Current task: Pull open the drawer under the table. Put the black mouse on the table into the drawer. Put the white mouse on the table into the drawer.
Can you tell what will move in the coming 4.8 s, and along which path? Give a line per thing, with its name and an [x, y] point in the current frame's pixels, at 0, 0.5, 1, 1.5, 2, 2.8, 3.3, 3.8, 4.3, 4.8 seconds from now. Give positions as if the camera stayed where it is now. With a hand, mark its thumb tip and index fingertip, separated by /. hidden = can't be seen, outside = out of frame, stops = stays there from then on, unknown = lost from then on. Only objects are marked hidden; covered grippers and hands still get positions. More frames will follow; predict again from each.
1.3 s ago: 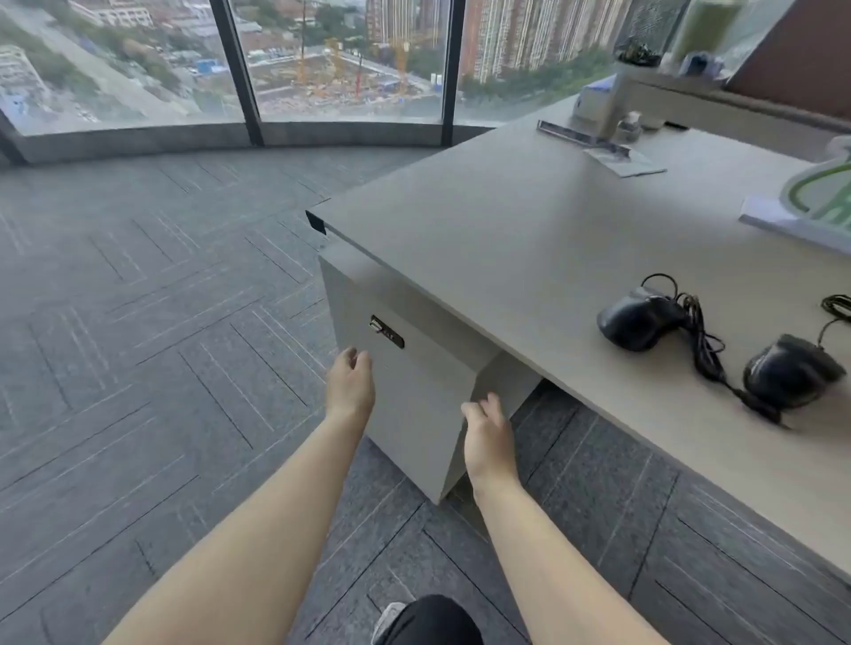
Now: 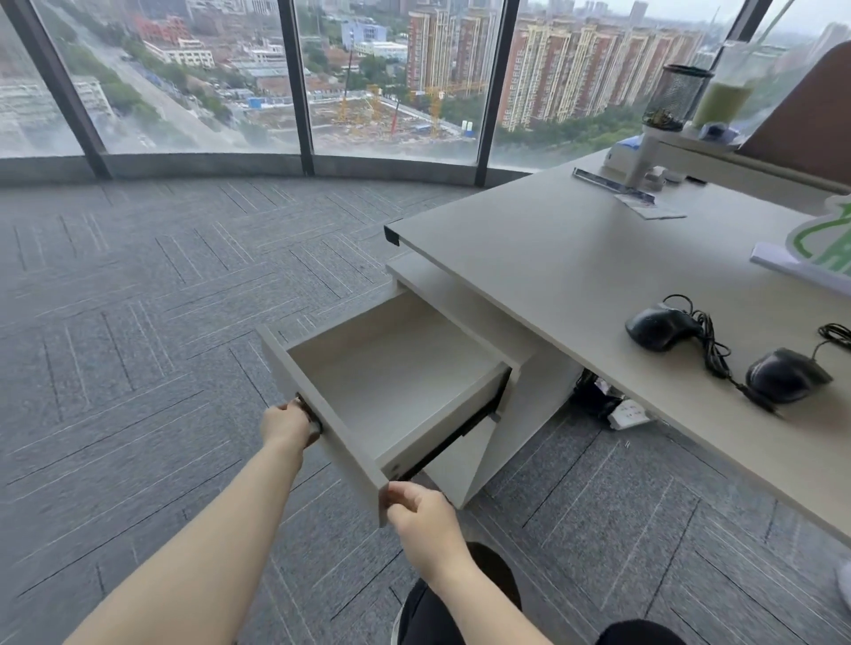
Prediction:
beige drawer: [386, 392] [362, 412] [376, 388] stops
black wired mouse: [661, 327] [661, 327] [661, 327] [673, 322] [612, 125] [356, 368] [359, 375] [364, 398] stops
black wired mouse: [787, 376] [787, 376] [787, 376] [792, 370] [773, 198] [413, 371] [422, 399] [435, 389] stops
white wireless mouse: hidden hidden outside outside outside outside outside outside outside [830, 382]
left hand: [297, 406]/[304, 406] [248, 437]/[258, 446] [570, 334]/[569, 310] [685, 331]/[656, 300] [617, 145]/[575, 86] [365, 371]/[331, 356] [363, 368]/[348, 360] [692, 340]/[696, 330] outside [800, 398]/[791, 353]
right hand: [391, 514]/[370, 500] [348, 553]/[327, 533] [739, 379]/[738, 348] [777, 380]/[777, 363] [755, 220]/[789, 144] [412, 380]/[412, 355] [425, 367]/[420, 352] outside/[838, 348] outside outside

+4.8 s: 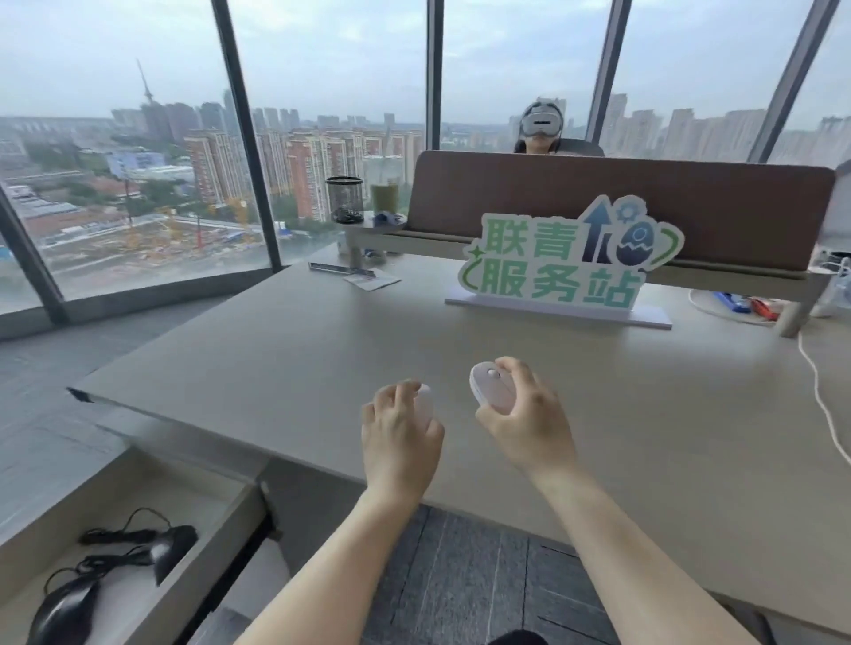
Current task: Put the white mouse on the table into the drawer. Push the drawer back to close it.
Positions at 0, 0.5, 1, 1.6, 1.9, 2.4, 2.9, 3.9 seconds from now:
beige drawer: [120, 559] [120, 559] [120, 559] [120, 559] [91, 610] [118, 574] [175, 510] [205, 477]
white wireless mouse: [420, 407] outside outside outside outside outside hidden hidden
white wireless mouse: [493, 387] [23, 564] [27, 618] outside outside outside outside hidden
left hand: [429, 421]/[418, 387] [14, 597]/outside outside outside outside outside [110, 559]/[108, 530] [169, 471]/[185, 466]
right hand: [488, 409]/[495, 364] [63, 581]/[89, 526] [100, 637]/[121, 580] outside outside outside [175, 575]/[235, 532] [252, 501]/[271, 495]

